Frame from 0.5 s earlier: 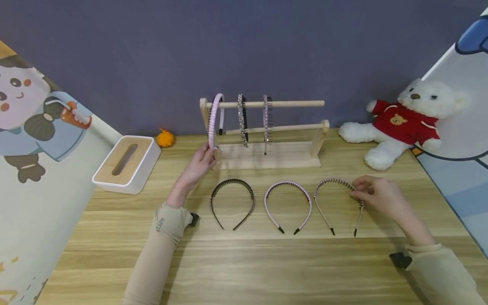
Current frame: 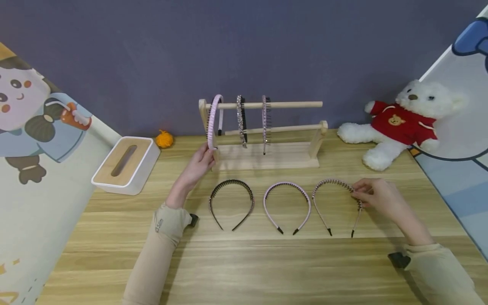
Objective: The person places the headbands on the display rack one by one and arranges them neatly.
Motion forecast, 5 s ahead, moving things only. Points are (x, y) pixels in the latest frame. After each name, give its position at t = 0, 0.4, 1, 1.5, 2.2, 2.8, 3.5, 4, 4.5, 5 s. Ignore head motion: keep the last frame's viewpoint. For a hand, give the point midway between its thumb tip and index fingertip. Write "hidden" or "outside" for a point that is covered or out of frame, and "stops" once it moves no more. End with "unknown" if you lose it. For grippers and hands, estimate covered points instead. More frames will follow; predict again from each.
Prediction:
thin pink beaded headband: (335, 197) (336, 196) (338, 186) (342, 166) (342, 140) (338, 119) (323, 100) (306, 98) (287, 106) (283, 111)
right hand: (356, 195) (358, 192) (364, 179) (371, 163) (372, 143) (364, 129) (344, 115) (323, 111) (303, 118) (295, 122)

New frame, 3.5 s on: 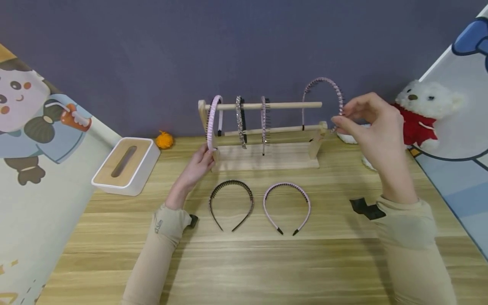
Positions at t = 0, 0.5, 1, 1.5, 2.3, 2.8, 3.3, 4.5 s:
thin pink beaded headband: (323, 101) (306, 98) (287, 107) (283, 112) (285, 116) stops
right hand: (344, 116) (323, 112) (302, 119) (294, 123) (292, 124) (298, 123) (302, 147) (305, 195)

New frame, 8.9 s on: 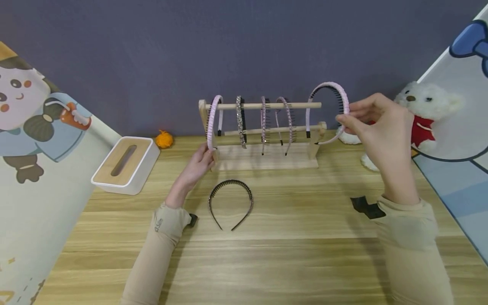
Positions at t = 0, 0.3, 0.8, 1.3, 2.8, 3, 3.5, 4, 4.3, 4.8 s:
light pink fabric headband: (329, 106) (321, 100) (308, 98) (300, 109) (301, 116) stops
right hand: (349, 113) (341, 107) (325, 104) (313, 115) (303, 130) (282, 148) (251, 180) (246, 189) stops

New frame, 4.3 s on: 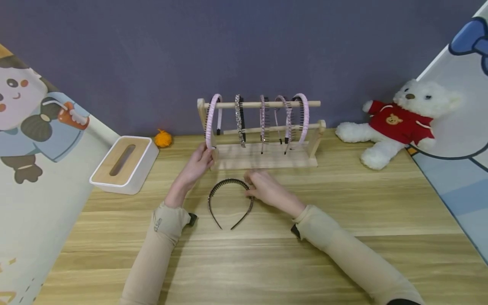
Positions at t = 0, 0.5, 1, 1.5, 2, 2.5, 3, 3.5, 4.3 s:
black headband with magenta rhinestones: (231, 197) (232, 196) (235, 198) (239, 192) (257, 186) (282, 181) (303, 178) (325, 169) (341, 137)
right hand: (246, 191) (247, 190) (250, 189) (257, 181) (276, 175) (300, 171) (321, 169) (343, 164) (358, 142)

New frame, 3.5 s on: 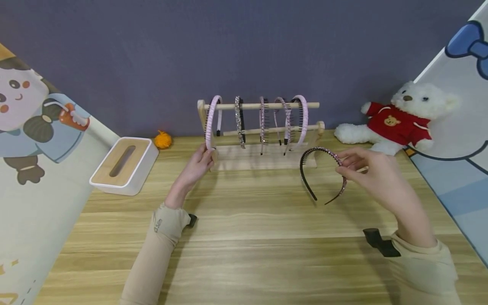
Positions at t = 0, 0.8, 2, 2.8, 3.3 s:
black headband with magenta rhinestones: (323, 169) (339, 138) (327, 103) (318, 99) hidden
right hand: (341, 165) (356, 142) (342, 110) (328, 105) unknown

